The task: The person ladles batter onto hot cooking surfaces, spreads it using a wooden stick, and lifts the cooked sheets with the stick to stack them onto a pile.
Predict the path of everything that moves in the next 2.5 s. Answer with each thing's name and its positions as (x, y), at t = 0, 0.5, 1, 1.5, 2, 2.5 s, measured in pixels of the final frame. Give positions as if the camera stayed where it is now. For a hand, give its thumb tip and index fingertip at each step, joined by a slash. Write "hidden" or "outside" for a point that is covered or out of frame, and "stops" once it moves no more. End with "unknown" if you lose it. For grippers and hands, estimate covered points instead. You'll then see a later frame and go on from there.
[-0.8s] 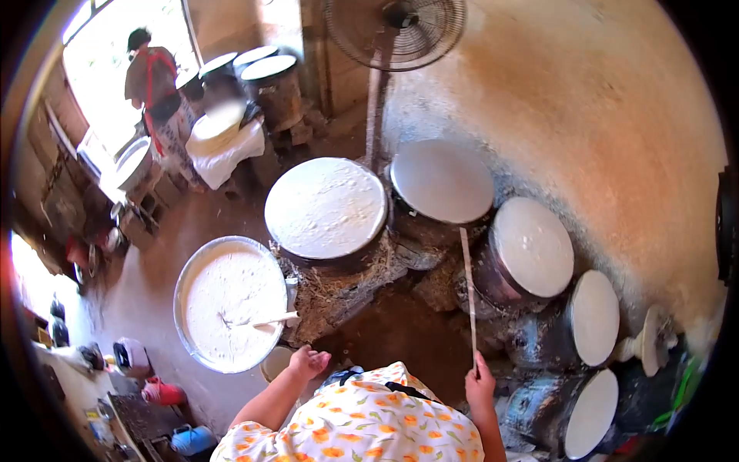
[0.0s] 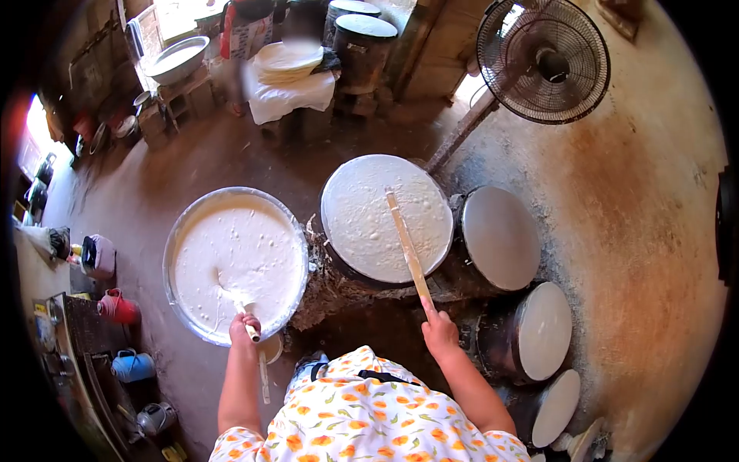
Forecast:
wooden-handled ladle: (240, 310) (242, 300) (208, 275) (113, 289) (207, 332) (205, 299)
long flat wooden stick: (410, 254) (406, 246) (381, 268) (395, 250) (411, 264) (402, 261)
left hand: (242, 311)/(244, 315) (240, 303)/(242, 306) (205, 300)/(216, 295) (129, 358)/(145, 333) (203, 354)/(217, 349) (202, 322)/(214, 314)
right hand: (429, 322)/(424, 295) (430, 313)/(420, 290) (422, 340)/(405, 319) (426, 326)/(420, 303) (425, 326)/(426, 317) (420, 325)/(419, 314)

